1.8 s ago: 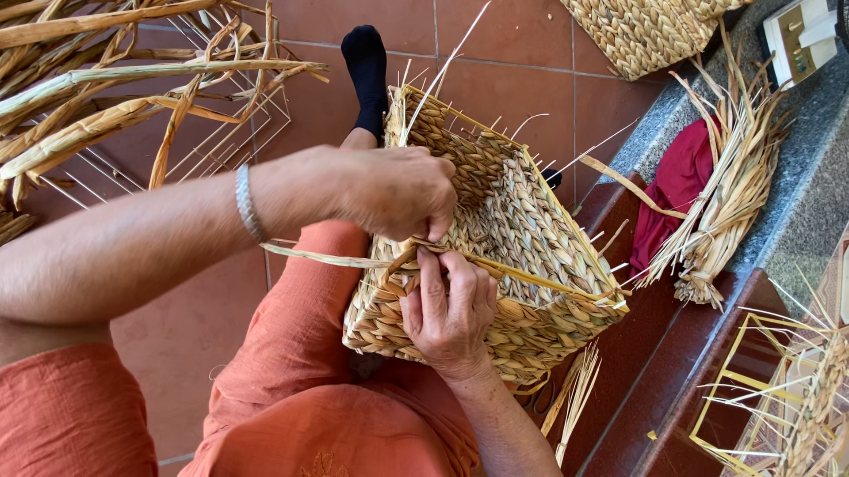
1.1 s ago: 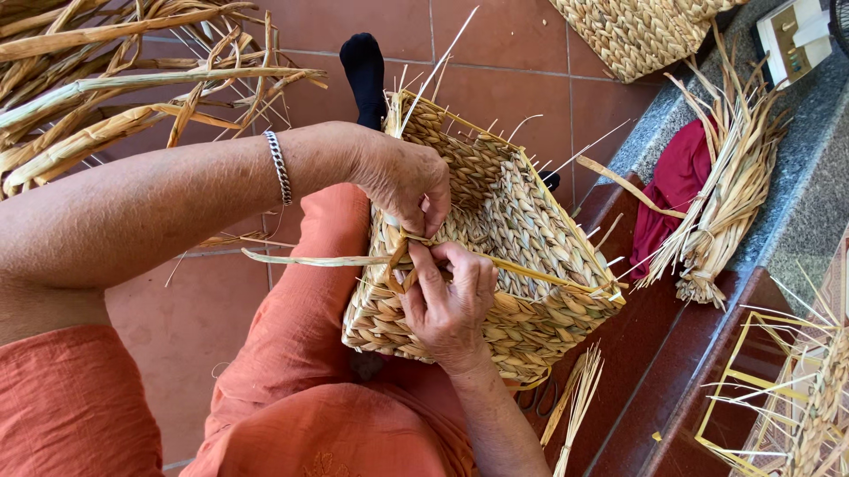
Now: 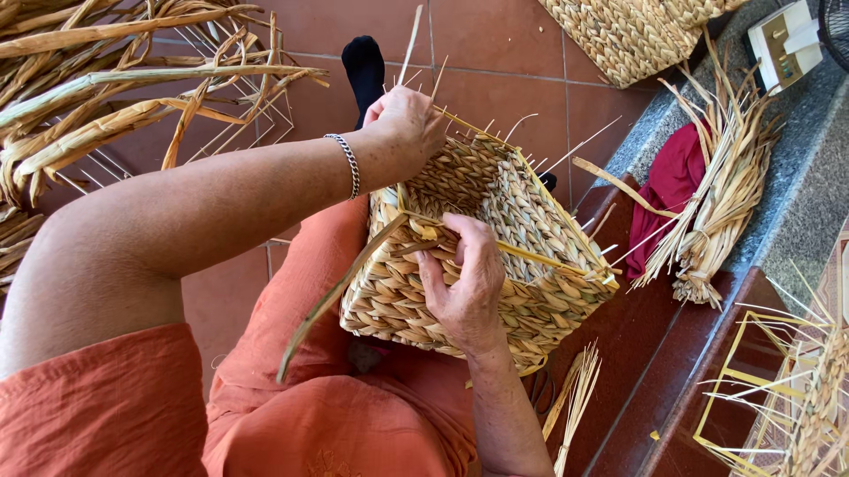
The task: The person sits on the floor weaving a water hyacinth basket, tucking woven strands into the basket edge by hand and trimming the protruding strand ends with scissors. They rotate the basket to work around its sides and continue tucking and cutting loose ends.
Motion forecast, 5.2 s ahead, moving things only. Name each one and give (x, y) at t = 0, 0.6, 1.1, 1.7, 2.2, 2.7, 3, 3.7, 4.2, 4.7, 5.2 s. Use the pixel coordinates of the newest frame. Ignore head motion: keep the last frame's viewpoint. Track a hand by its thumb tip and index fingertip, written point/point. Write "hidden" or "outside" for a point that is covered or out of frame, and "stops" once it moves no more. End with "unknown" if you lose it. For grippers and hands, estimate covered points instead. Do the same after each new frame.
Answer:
woven water hyacinth basket: (475, 248) (478, 264) (480, 258) (493, 268) (511, 285) (488, 268) (484, 266) (483, 262) (498, 271) (486, 274) (479, 261)
dark metal scissors: (541, 387) (541, 387) (541, 387) (551, 389) (546, 384) (564, 390) (577, 382) (546, 349) (566, 355) (534, 382) (477, 320)
left hand: (389, 156)/(390, 143) (429, 178)/(445, 180) (410, 227)/(412, 221) (407, 208)/(414, 196) (468, 294)/(484, 282) (530, 281)/(534, 273) (524, 277)/(525, 272) (528, 279)/(534, 271) (532, 270)/(542, 269) (408, 273)/(408, 257) (424, 258)/(419, 252)
right hand: (419, 252)/(448, 216) (425, 251)/(438, 242) (573, 347)/(582, 342) (529, 389)/(550, 391) (530, 397)/(550, 388) (549, 366)/(559, 364) (538, 373)/(567, 348) (510, 333)/(547, 332) (527, 362)/(549, 335) (569, 359)/(493, 352) (494, 293)/(442, 305)

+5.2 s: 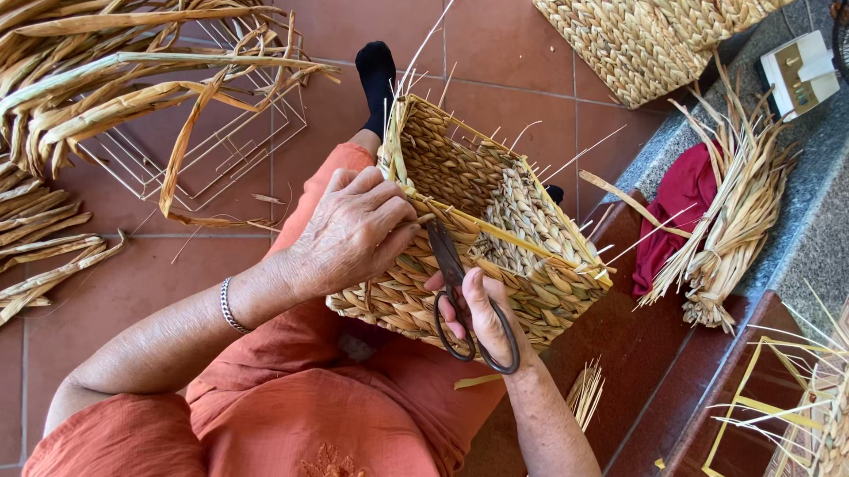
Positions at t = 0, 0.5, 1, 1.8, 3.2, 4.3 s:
dark metal scissors: (460, 291) (456, 284) (454, 285) (453, 282) (462, 258) (457, 254)
left hand: (412, 230)/(407, 223) (417, 233)/(409, 228) (416, 227)/(408, 224) (416, 226)/(412, 223) (403, 202)/(407, 189) (418, 190)/(411, 182)
right hand: (480, 270)/(431, 287) (481, 259)/(425, 281) (486, 261)/(424, 284) (483, 256)/(429, 282) (432, 274)/(468, 224) (426, 267)/(467, 208)

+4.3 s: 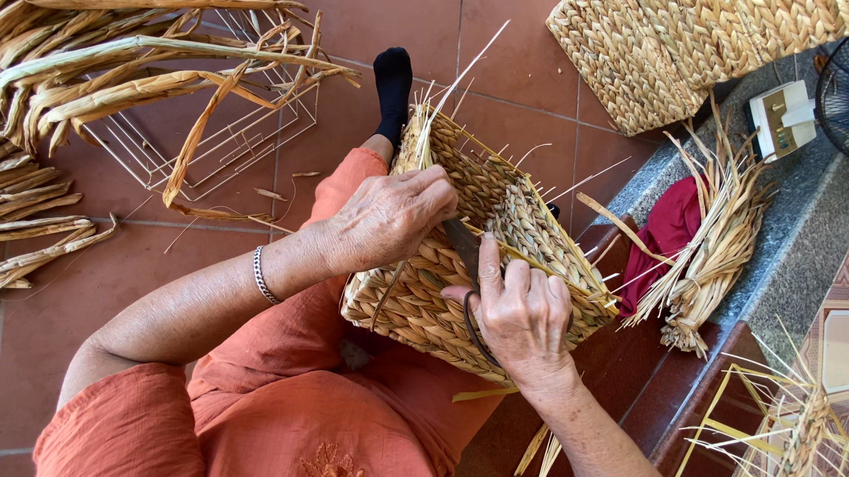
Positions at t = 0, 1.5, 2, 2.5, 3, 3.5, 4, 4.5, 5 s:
woven water hyacinth basket: (471, 254) (473, 260) (473, 260) (473, 263) (466, 260) (465, 254) (477, 250) (509, 203) (436, 182)
dark metal scissors: (480, 278) (516, 409) stops
left hand: (448, 212)/(443, 204) (345, 156)/(351, 149) (316, 168)/(335, 152) (221, 188)/(233, 164) (142, 184)/(81, 136) (135, 188)/(95, 157) (290, 230)/(299, 208) (444, 189)/(470, 189) (404, 230)/(395, 167)
right hand: (446, 286)/(493, 233) (516, 388)/(547, 403) (547, 380)/(562, 384) (496, 261)/(520, 239) (482, 252)/(495, 237) (486, 252)/(496, 239) (508, 226)/(518, 222) (639, 206)/(615, 209) (490, 280)/(483, 259)

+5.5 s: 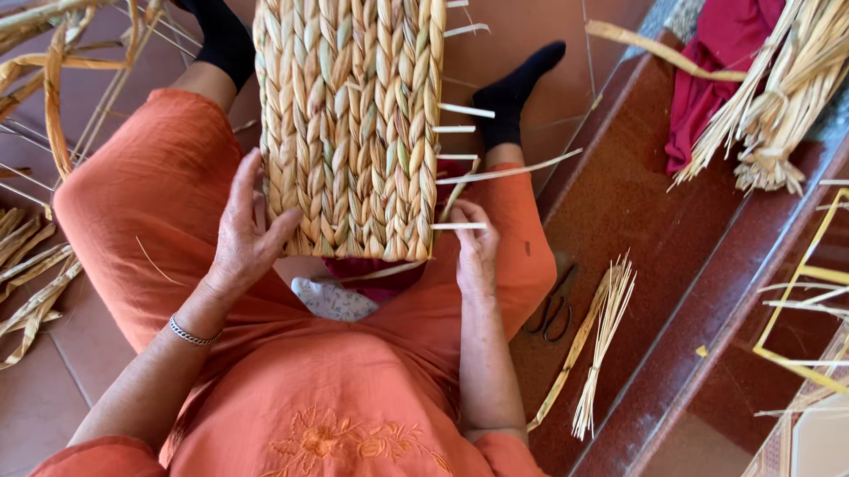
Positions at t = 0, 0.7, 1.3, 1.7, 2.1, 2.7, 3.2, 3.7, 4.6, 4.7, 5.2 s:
woven water hyacinth basket: (350, 122) (347, 124) (342, 130) (343, 130) (347, 133) (346, 137) (353, 138) (360, 133) (364, 106) stops
left hand: (308, 203)/(260, 129) (339, 227)/(354, 198) (409, 235)/(414, 217) (410, 236)/(412, 229) (409, 240)/(415, 231) (406, 254)/(406, 247) (405, 295)/(406, 294) (353, 223)/(360, 213) (404, 258)/(412, 242) (384, 209)/(395, 200) (412, 97)/(413, 91)
right hand: (454, 208)/(450, 199) (449, 225)/(444, 214) (424, 245)/(416, 232) (421, 240)/(414, 228) (415, 243)/(413, 223) (423, 255)/(420, 234) (416, 262)/(416, 251) (522, 265)/(535, 259) (545, 301)/(573, 296) (542, 304)/(570, 299) (538, 296)/(565, 294)

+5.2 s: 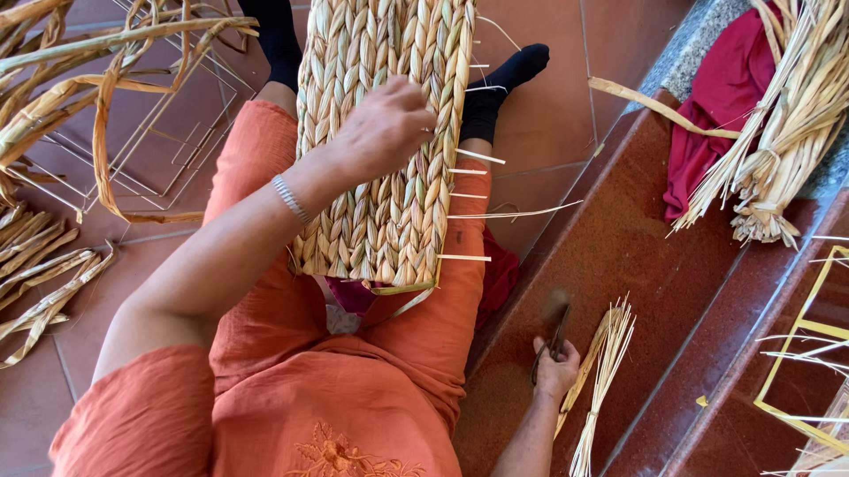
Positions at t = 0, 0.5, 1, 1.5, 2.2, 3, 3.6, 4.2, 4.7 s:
dark metal scissors: (552, 342) (482, 305) (476, 309) (460, 311) (459, 307) (463, 299) (473, 289) (472, 289) (471, 279)
left hand: (428, 134)/(429, 129) (465, 153)/(472, 146) (475, 147)/(491, 132) (415, 276)/(415, 260) (404, 291)/(413, 274) (406, 290)/(415, 271) (455, 209)/(451, 207) (479, 221)/(479, 214) (422, 228)/(439, 212)
right hand: (538, 331)/(565, 332) (478, 304)/(472, 289) (468, 312)/(459, 293) (441, 315)/(442, 296) (444, 303)/(446, 289) (445, 298)/(445, 283) (454, 283)/(456, 268) (448, 285)/(456, 265) (450, 278)/(458, 260)

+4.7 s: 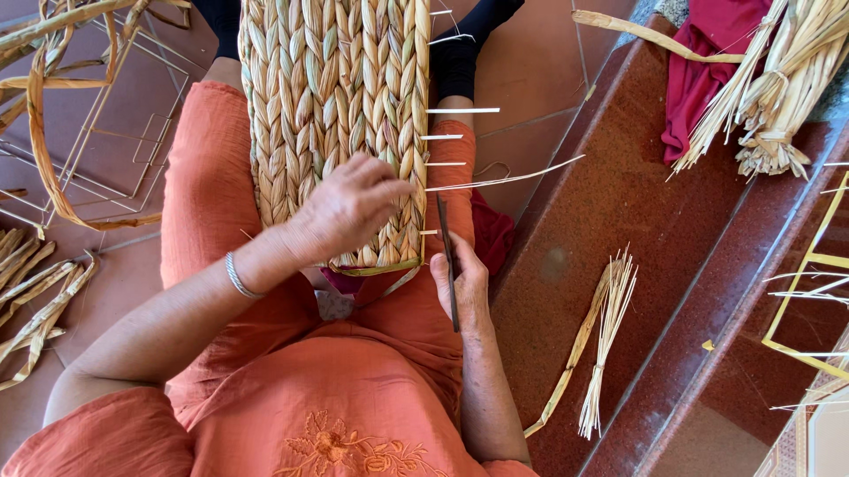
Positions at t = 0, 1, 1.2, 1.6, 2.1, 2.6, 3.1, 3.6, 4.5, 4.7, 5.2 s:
woven water hyacinth basket: (337, 129) (337, 129) (337, 127) (339, 127) (337, 127) (338, 125) (338, 124) (338, 123) (338, 115) stops
dark metal scissors: (448, 260) (441, 247) (445, 246) (448, 229) (442, 220) (444, 221) (448, 197) (446, 196) (451, 169) stops
left hand: (397, 206)/(413, 186) (410, 217)/(429, 189) stops
right hand: (435, 254)/(444, 233) (433, 230)/(433, 232) (439, 233)/(436, 230) (443, 217)/(436, 203) (434, 207)/(435, 199) (439, 203)/(432, 206) (439, 182)/(439, 185) (439, 180)/(437, 191) (445, 151)/(437, 166) stops

